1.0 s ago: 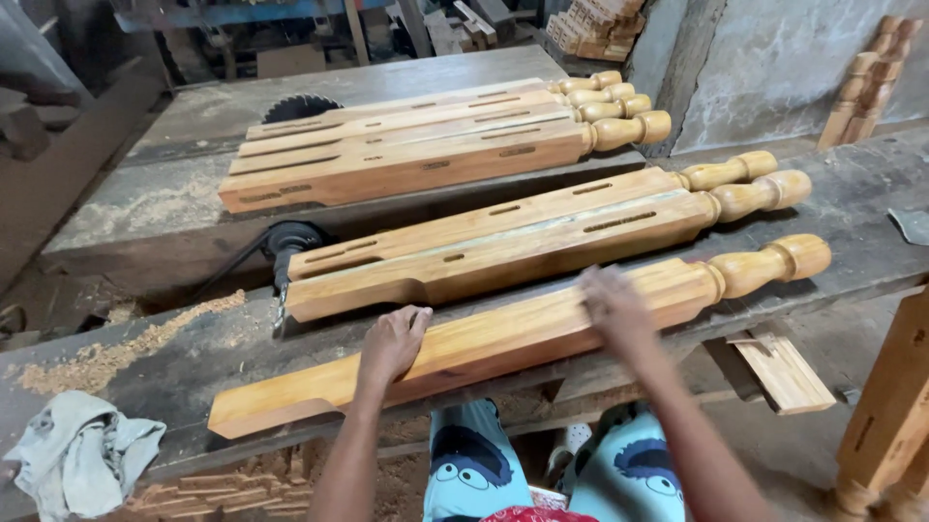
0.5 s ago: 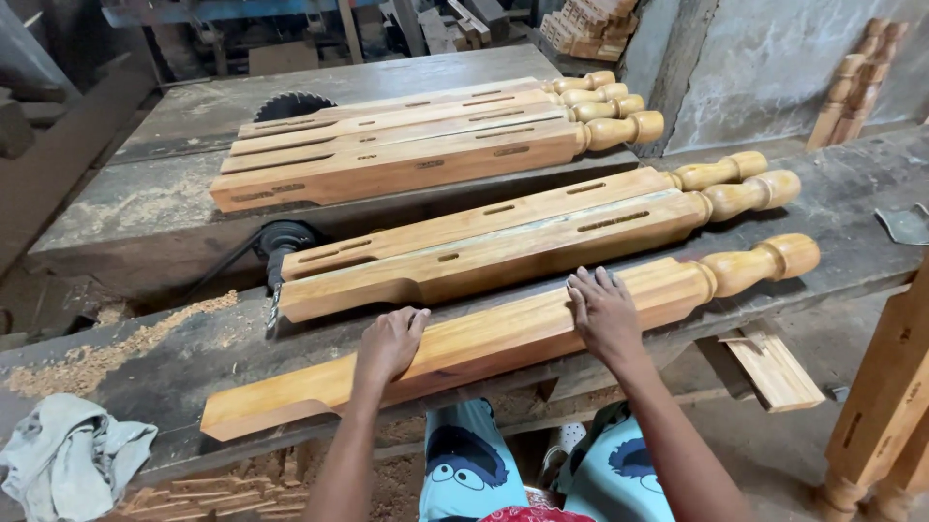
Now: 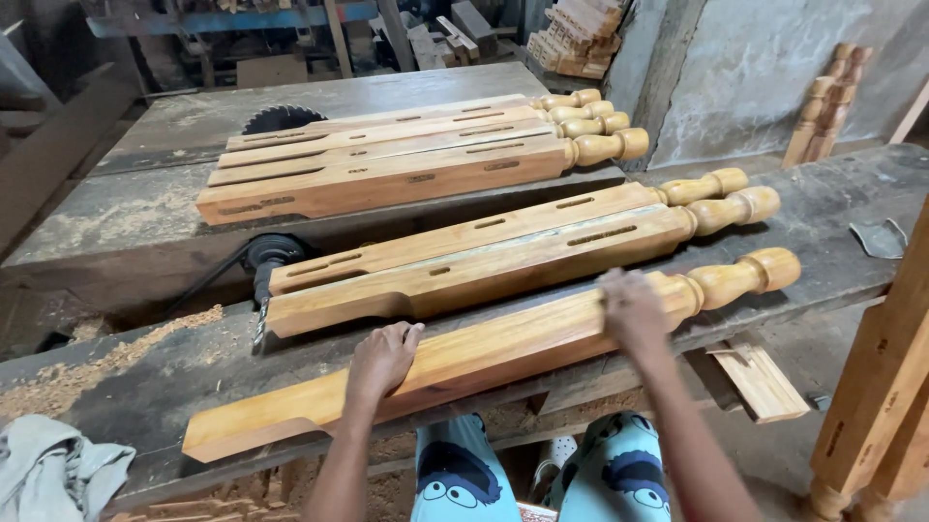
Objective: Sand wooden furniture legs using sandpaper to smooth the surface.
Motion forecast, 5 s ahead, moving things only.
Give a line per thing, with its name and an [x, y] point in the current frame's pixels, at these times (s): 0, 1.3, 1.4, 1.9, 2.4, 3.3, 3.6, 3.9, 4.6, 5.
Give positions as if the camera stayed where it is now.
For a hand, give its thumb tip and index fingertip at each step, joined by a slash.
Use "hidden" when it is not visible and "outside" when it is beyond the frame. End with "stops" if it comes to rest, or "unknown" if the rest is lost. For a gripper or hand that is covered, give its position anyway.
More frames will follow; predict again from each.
small piece of sandpaper: [615, 291] [685, 294] [691, 295] [596, 334] [547, 340] [527, 349] [622, 320] [636, 321] [658, 305] [477, 358]
right hand: [604, 281]/[602, 295] [671, 304]/[663, 291] [680, 299]/[674, 287] [586, 341]/[581, 346] [539, 348]/[531, 333] [523, 359]/[514, 349] [623, 325]/[607, 319] [628, 318]/[618, 314] [642, 306]/[640, 296] [464, 379]/[456, 362]

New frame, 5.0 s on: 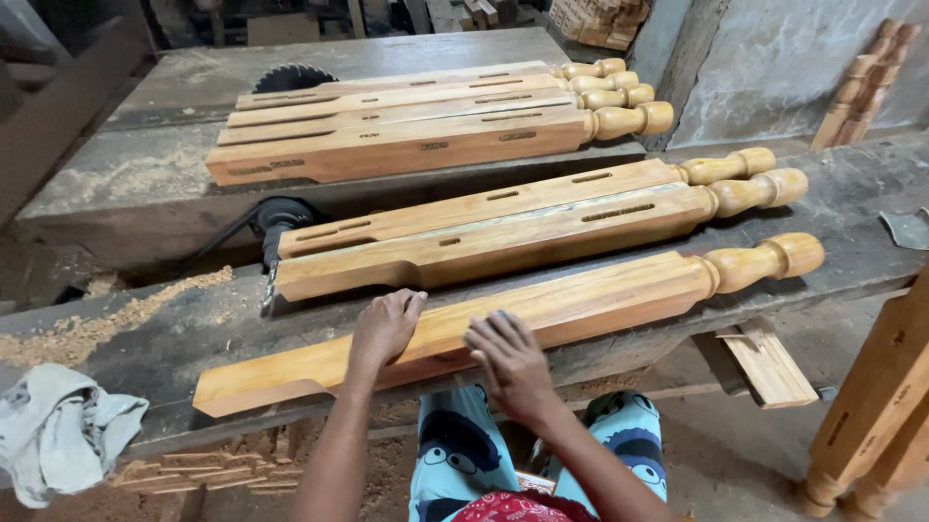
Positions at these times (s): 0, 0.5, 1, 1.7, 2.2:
small piece of sandpaper: [489, 329] [634, 271] [622, 268] [564, 303] [665, 276]
left hand: [421, 293]/[415, 303] [423, 294]/[414, 310] [418, 292]/[415, 299] [420, 292]/[415, 300] [390, 338]/[382, 315]
right hand: [476, 349]/[468, 332] [619, 270]/[623, 265] [608, 266]/[613, 259] [551, 309]/[546, 305] [650, 280]/[651, 264]

